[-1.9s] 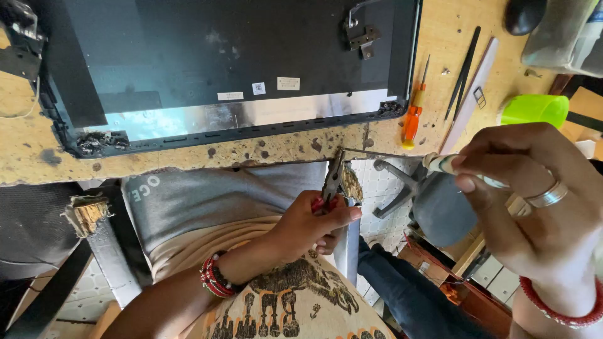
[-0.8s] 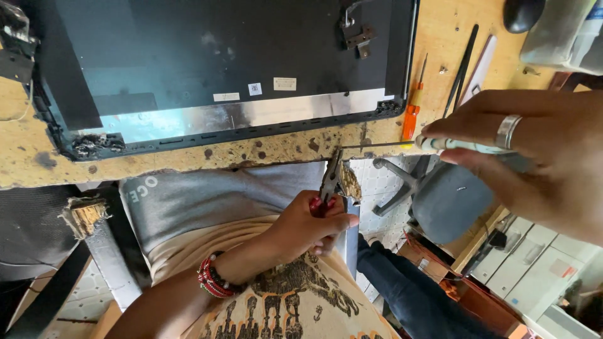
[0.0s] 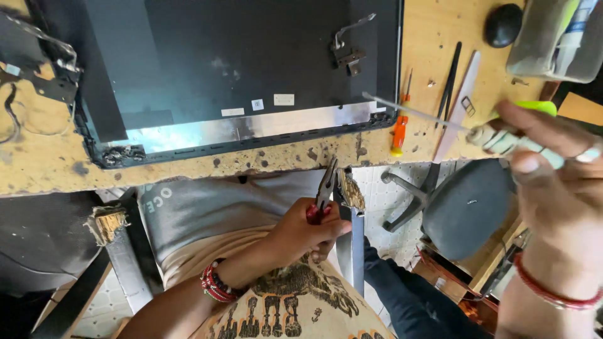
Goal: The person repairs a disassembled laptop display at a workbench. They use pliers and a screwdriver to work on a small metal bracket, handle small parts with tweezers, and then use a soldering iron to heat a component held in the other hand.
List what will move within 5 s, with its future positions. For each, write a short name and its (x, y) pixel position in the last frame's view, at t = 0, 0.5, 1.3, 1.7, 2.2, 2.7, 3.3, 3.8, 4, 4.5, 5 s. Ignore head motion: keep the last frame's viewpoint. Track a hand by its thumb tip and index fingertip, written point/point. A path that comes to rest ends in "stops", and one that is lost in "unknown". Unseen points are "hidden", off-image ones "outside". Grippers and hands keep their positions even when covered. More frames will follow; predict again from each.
red-handled needle-nose pliers: (324, 194) (336, 215) (327, 214) (328, 216) (324, 211) (332, 204) (319, 188) (320, 193) stops
long screwdriver with white handle: (485, 137) (431, 168) (382, 205) (384, 181) (382, 185) (376, 178) (408, 176) (405, 191) (401, 189) (391, 195) (379, 194)
left hand: (350, 228)/(318, 227) (361, 245)/(327, 247) (352, 236)/(330, 244) (350, 242)/(335, 246) (345, 235)/(333, 240) (329, 216)/(326, 243) (318, 198)/(315, 229) (347, 216)/(322, 233) (346, 218)/(323, 234) (348, 224)/(315, 226) (346, 226)/(317, 226)
right hand: (518, 152)/(515, 111) (408, 199)/(405, 166) (364, 185)/(365, 175) (356, 184)/(352, 181) (356, 182)/(357, 177) (352, 180)/(348, 177) (404, 188)/(415, 166) (413, 210)/(451, 203) (411, 204)/(446, 202) (391, 218)/(405, 193) (392, 235)/(383, 197)

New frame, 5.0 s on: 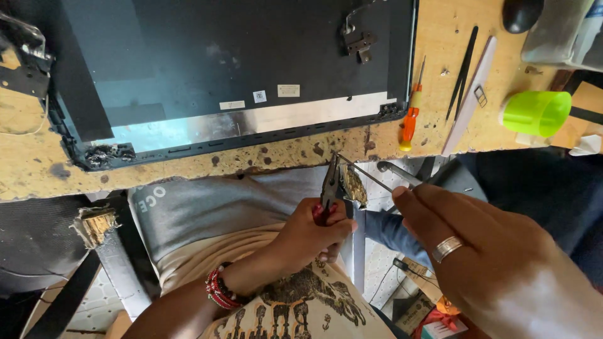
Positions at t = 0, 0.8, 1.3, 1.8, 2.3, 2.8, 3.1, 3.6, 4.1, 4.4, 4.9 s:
red-handled needle-nose pliers: (330, 190) (331, 192) (339, 203) (357, 215) (353, 216) (348, 202) (356, 203) (358, 206) (352, 207) (354, 210) (362, 213)
long screwdriver with white handle: (399, 195) (417, 189) (481, 156) (429, 178) (445, 176) (436, 195) (428, 206) (406, 216) (385, 213) (386, 216) (402, 209)
tiny metal screw with insert: (335, 153) (340, 151) (353, 166) hidden hidden hidden hidden hidden hidden hidden hidden
left hand: (356, 225)/(326, 226) (360, 226)/(327, 232) (364, 241)/(334, 245) (374, 255)/(356, 256) (364, 240)/(382, 226) (358, 227)/(354, 227) (358, 227)/(362, 228) (363, 225)/(369, 216) (348, 227)/(358, 214) (356, 233)/(359, 211) (360, 241)/(367, 201)
right hand: (412, 239)/(403, 199) (435, 208)/(420, 180) (462, 153)/(451, 150) (380, 177)/(372, 175) (402, 159)/(389, 164) (390, 183)/(388, 182) (382, 194)/(382, 192) (372, 196)/(374, 195) (377, 198)/(368, 191) (370, 197)/(380, 173) (371, 199)/(373, 197)

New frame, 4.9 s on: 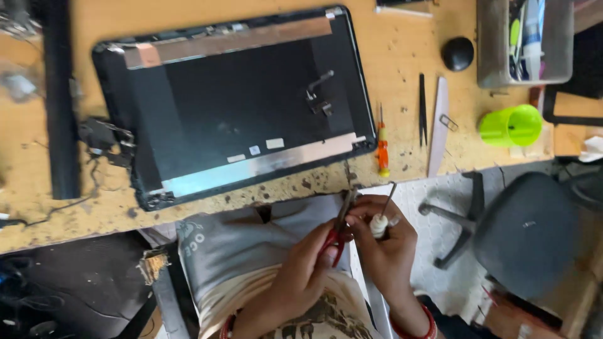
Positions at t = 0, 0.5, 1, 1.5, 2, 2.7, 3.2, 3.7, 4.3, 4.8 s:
red-handled needle-nose pliers: (339, 226) (346, 224) (347, 229) (355, 228) (356, 229) (346, 238) (346, 236) (346, 231) (345, 232) (342, 239)
long screwdriver with white handle: (380, 222) (383, 232) (396, 229) (402, 223) (404, 214) (399, 231) (398, 223) (396, 216) (392, 214) (389, 218)
left hand: (336, 248)/(346, 218) (337, 247)/(346, 212) (340, 249)/(349, 216) (344, 245)/(361, 223) (345, 243)/(361, 227) (338, 245)/(354, 228) (341, 241)/(355, 229) (341, 240)/(355, 236) (339, 237)/(352, 233) (336, 242)/(347, 231)
right hand: (352, 217)/(353, 214) (358, 215)/(355, 215) (357, 226)/(361, 228) (362, 228)/(381, 221) (366, 226)/(382, 219) (361, 235)/(377, 229) (359, 234)/(374, 224) stops

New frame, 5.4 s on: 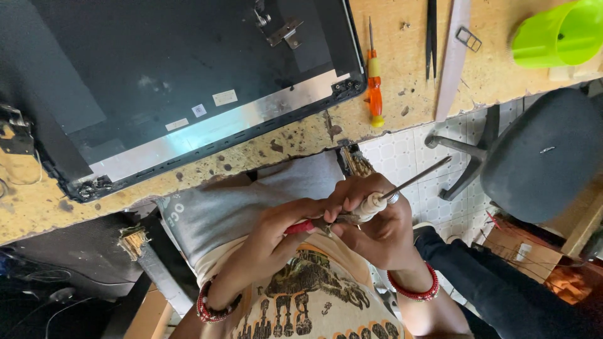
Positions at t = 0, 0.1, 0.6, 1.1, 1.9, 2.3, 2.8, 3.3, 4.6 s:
left hand: (314, 224)/(333, 214) (315, 227)/(332, 215) (316, 224)/(335, 208) (320, 224)/(338, 215) (319, 225)/(337, 216) (321, 225)/(334, 213) (319, 229)/(338, 209) (322, 227)/(336, 217) (316, 225)/(323, 226)

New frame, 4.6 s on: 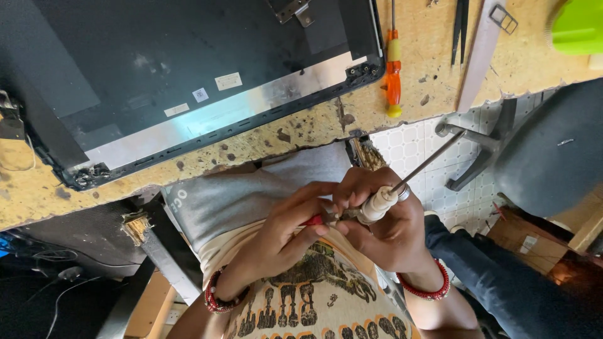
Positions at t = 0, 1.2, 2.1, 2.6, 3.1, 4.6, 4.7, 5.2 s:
red-handled needle-nose pliers: (328, 218) (331, 220) (338, 205) (336, 198) (318, 204) (324, 191) (325, 189) (333, 205)
long screwdriver with white handle: (384, 198) (390, 205) (415, 176) outside outside outside stops
black tweezers: (462, 18) (462, 18) (462, 18) (462, 18) (462, 18) outside outside (480, 271)
left hand: (325, 224)/(332, 224) (325, 228)/(343, 202) (329, 224)/(351, 220) (332, 218)/(357, 212) (308, 227)/(343, 219) (314, 214)/(348, 205) (311, 212)/(350, 201) (321, 227)/(354, 214)
right hand: (339, 223)/(358, 204) (344, 225)/(365, 213) (378, 194)/(378, 167) (523, 36)/outside outside outside outside (423, 258)/(445, 249)

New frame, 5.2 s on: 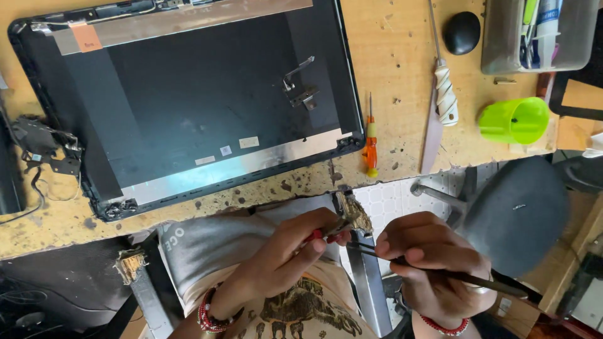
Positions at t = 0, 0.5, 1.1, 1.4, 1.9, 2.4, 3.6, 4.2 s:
red-handled needle-nose pliers: (331, 230) (334, 229) (338, 231) (339, 232) (328, 201) (323, 196) stops
black tweezers: (435, 271) (435, 248) (436, 235) (435, 231) (407, 195) (379, 201) (366, 189) (368, 187)
left hand: (323, 242)/(345, 241) (328, 241)/(346, 238) (341, 245)/(353, 241) (339, 240)/(349, 234) (334, 214)/(346, 215) (333, 217)/(341, 212) (323, 214)/(338, 209) (322, 212)/(338, 210)
right hand: (398, 266)/(413, 260) (399, 246)/(411, 244) (403, 240)/(413, 237) (402, 235)/(407, 233) (385, 198)/(403, 196) (357, 199)/(368, 199) (354, 191)/(366, 193) (359, 188)/(370, 188)

